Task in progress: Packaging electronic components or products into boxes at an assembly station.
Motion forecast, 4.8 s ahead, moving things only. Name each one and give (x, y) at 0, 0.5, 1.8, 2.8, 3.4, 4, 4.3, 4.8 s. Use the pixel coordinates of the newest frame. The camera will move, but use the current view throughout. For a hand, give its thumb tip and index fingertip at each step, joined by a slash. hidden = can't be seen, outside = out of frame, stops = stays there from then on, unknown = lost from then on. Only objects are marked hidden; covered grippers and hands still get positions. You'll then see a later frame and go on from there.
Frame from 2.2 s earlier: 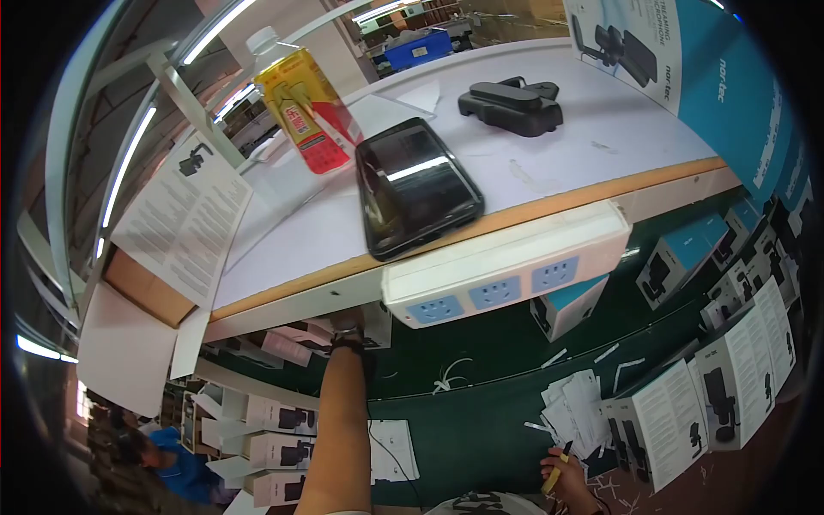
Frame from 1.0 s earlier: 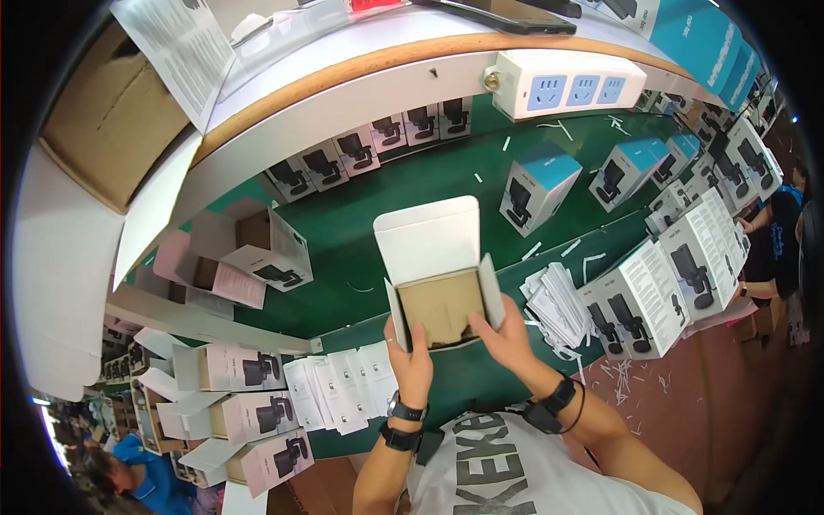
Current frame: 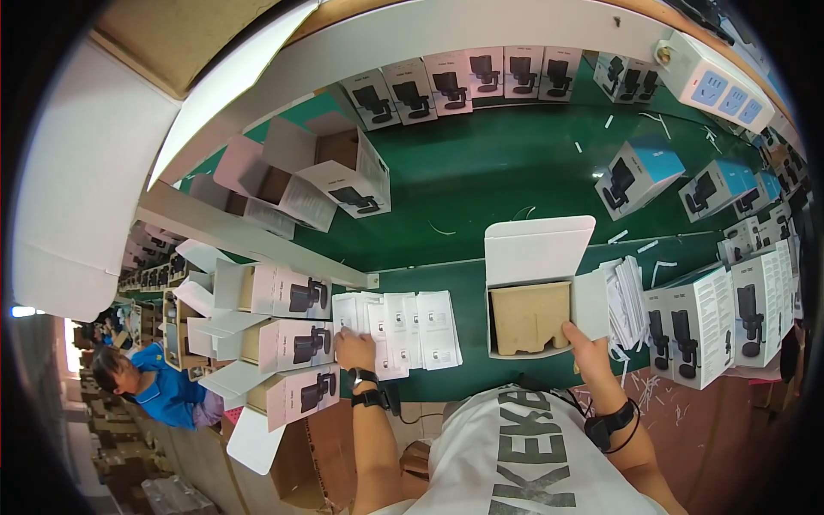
yellow utility knife: (578, 362) hidden (579, 323) (598, 301) (624, 318) (523, 291) (506, 303) (597, 300)
white instruction leaflet: (355, 327) (383, 333) hidden hidden hidden hidden hidden hidden
left hand: (359, 332)/(342, 331) (352, 346)/(356, 332) (543, 355)/(533, 298) (554, 356)/(549, 314) (546, 361)/(554, 323) (538, 362)/(549, 335) (532, 366)/(545, 336) (520, 351)/(542, 323)
right hand: (567, 325)/(573, 306) (561, 337)/(574, 308) (561, 323)/(568, 314) (588, 298)/(592, 293) (609, 331)/(615, 321) (521, 295)/(524, 288) (505, 300)/(508, 293) (562, 305)/(572, 290)

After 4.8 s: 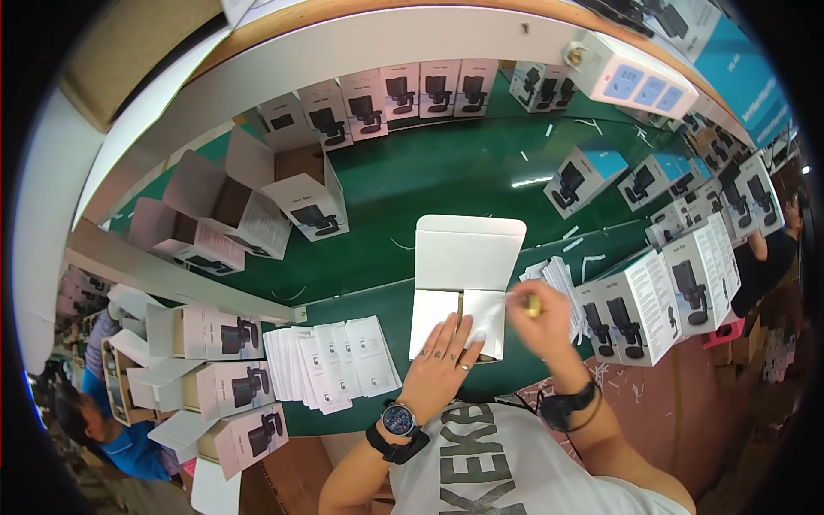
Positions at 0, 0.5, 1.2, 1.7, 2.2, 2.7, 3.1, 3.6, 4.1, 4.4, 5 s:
white product box with blue lid: (457, 322) (457, 331) (446, 334) (437, 329) (427, 318) (424, 310) (417, 304) (409, 291) (475, 257) (519, 151) (528, 152)
white product box with blue lid: (306, 191) (306, 191) (306, 191) (306, 191) (306, 191) (306, 191) (306, 191) (306, 191) (306, 191) (306, 191) (342, 152)
yellow utility knife: (530, 305) (537, 323) (507, 379) (483, 376) (462, 369) (458, 370) (456, 354) (456, 335) (543, 323) (557, 351) (516, 333)
left hand: (462, 366)/(479, 336) (470, 381)/(467, 347) (433, 370)/(408, 328) (409, 368)/(409, 344) (399, 362)/(402, 331) (429, 353)/(437, 319) (414, 346)/(418, 300) (404, 336)/(408, 292) (459, 268)/(465, 223) (515, 161)/(512, 131) (331, 170)/(329, 173)
right hand: (496, 315)/(503, 300) (518, 314)/(503, 295) (482, 389)/(487, 348) (471, 374)/(474, 349) (457, 365)/(457, 345) (452, 365)/(450, 344) (447, 354)/(446, 334) (442, 335)/(440, 317) (526, 316)/(522, 308) (546, 342)/(542, 337) (505, 333)/(498, 326)

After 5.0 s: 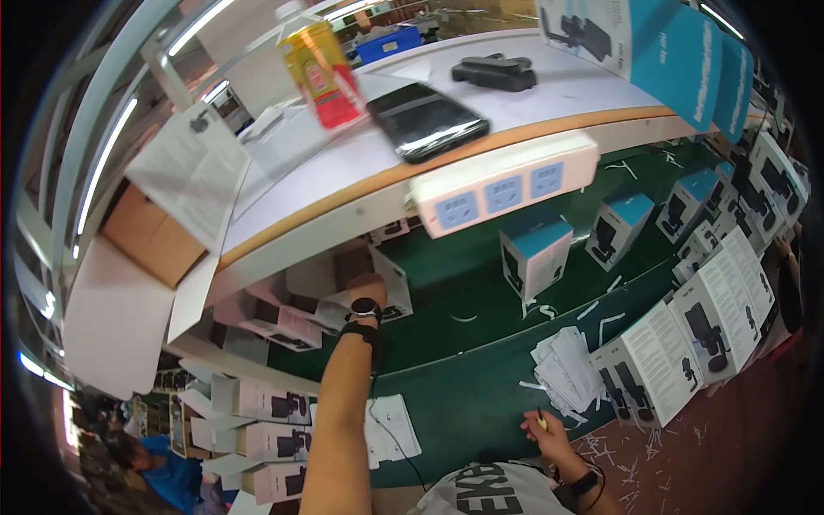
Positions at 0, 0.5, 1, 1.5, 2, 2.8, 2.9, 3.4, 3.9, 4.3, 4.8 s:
white product box with blue lid: (376, 286) (465, 401) (443, 410) (448, 418) (437, 417) (436, 416) (436, 416) (440, 414) (444, 410) stops
yellow utility knife: (542, 421) hidden hidden hidden (507, 432) (516, 432) (515, 428) (499, 411) (507, 390) (497, 404) (490, 409)
white instruction leaflet: hidden (312, 428) (323, 430) (316, 426) (371, 421) (376, 441) (370, 439) hidden hidden hidden hidden
left hand: (376, 288)/(375, 290) (419, 441)/(418, 435) (347, 435)/(335, 435) (319, 434)/(315, 432) (400, 438)/(387, 428) (395, 447)/(371, 418) (397, 444)/(372, 415) (432, 444)/(408, 411) (470, 448)/(459, 406) stops
right hand: (531, 422)/(526, 416) (503, 403)/(519, 379) (489, 408)/(498, 390) (493, 421)/(503, 401) (486, 435)/(501, 411) (500, 438)/(502, 422) (500, 434)/(502, 419) (476, 413)/(485, 404) (495, 393)/(500, 386) (489, 403)/(494, 398) (491, 410)/(490, 403)

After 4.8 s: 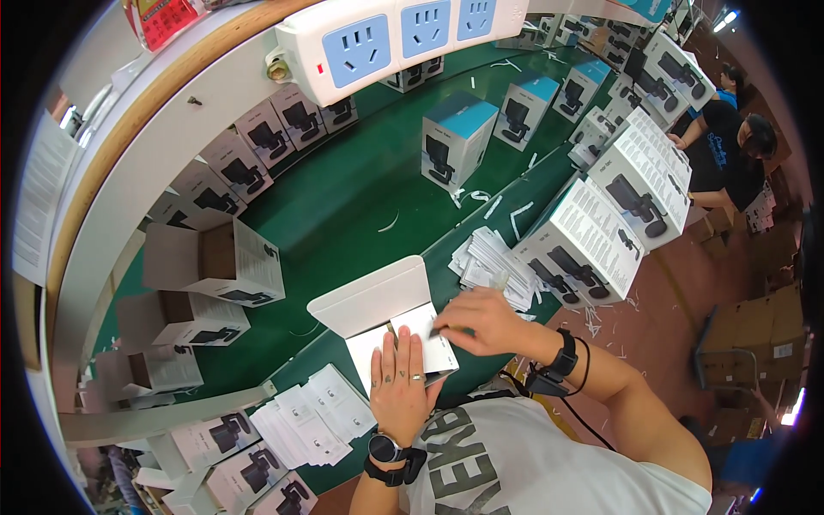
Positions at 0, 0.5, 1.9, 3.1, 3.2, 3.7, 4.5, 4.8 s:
white product box with blue lid: (400, 345) (402, 346) (420, 362) (414, 350) (413, 348) (419, 347) (476, 148) (467, 157)
white product box with blue lid: (237, 260) (237, 260) (237, 260) (237, 260) (237, 260) (237, 260) (237, 260) (291, 259)
yellow utility knife: (444, 330) (448, 307) (503, 351) (473, 380) (472, 379) (486, 364) (531, 343) (533, 343)
right hand: (445, 330)/(442, 323) (429, 325)/(438, 315) (480, 369)/(462, 347) (466, 377)/(456, 360) (465, 378)/(455, 362) (477, 367)/(465, 355) (520, 343)/(513, 340) (516, 344)/(509, 342)

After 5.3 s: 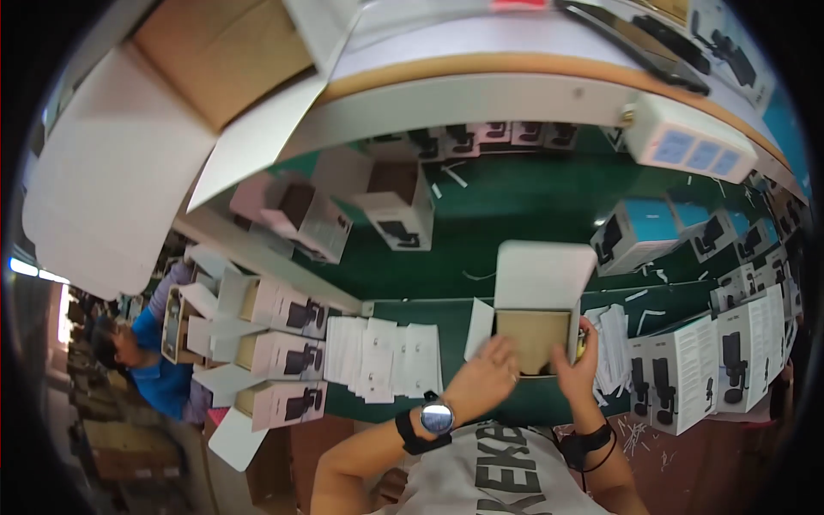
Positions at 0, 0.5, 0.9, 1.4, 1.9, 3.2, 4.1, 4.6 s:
white product box with blue lid: (532, 340) (515, 350) (513, 347) (515, 351) (520, 346) (519, 355) (511, 349) (513, 352)
yellow utility knife: (581, 342) (579, 356) (578, 366) (576, 379) (575, 345) (580, 346) (586, 350) (591, 353)
white instruction leaflet: (344, 350) (345, 347) (448, 377) hidden hidden hidden hidden hidden
left hand: (501, 371)/(501, 368) (363, 356)/(349, 353) (456, 383)/(445, 360) (481, 368)/(460, 331) (516, 388)/(533, 353) (525, 393)/(541, 357) (517, 390)/(534, 355) (512, 401)/(518, 365)
right hand: (558, 348)/(574, 323) (539, 366)/(565, 341) (529, 370)/(556, 341) (546, 375)/(558, 350) (563, 342)/(570, 335) (562, 342)/(569, 341) (568, 430)/(571, 421) (576, 342)/(568, 321)

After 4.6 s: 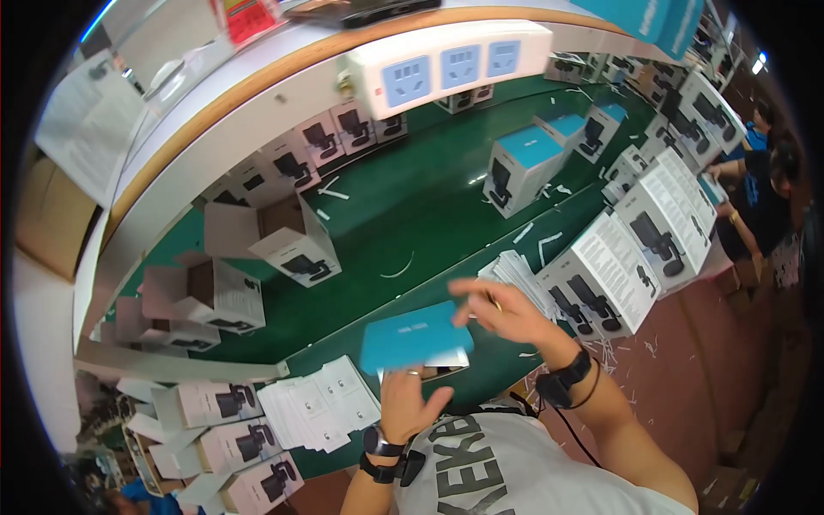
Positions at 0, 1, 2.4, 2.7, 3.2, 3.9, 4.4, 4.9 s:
white product box with blue lid: (417, 341) (418, 343) (459, 203) (487, 168) (489, 175) stops
white product box with blue lid: (291, 239) (291, 239) (291, 239) (291, 239) (357, 255) (414, 338) (396, 349) (406, 349)
yellow utility knife: (496, 305) (488, 375) (526, 358) (514, 374) (491, 326) (486, 364) (491, 387) (475, 332)
white instruction leaflet: hidden hidden hidden hidden (277, 413) (280, 416) (339, 375) hidden
left hand: (448, 385)/(434, 350) (404, 394)/(390, 366) (471, 218)/(442, 186) (454, 171)/(439, 157) (354, 303)/(356, 291) (301, 418)/(287, 423) (354, 380)/(330, 363) (372, 373)/(349, 350)
right hand: (474, 303)/(458, 288) (464, 372)/(460, 351) (507, 356)/(498, 353) (502, 368)/(494, 362) (472, 338)/(471, 314) (474, 350)/(475, 326) (480, 383)/(473, 373) (452, 342)/(452, 324)

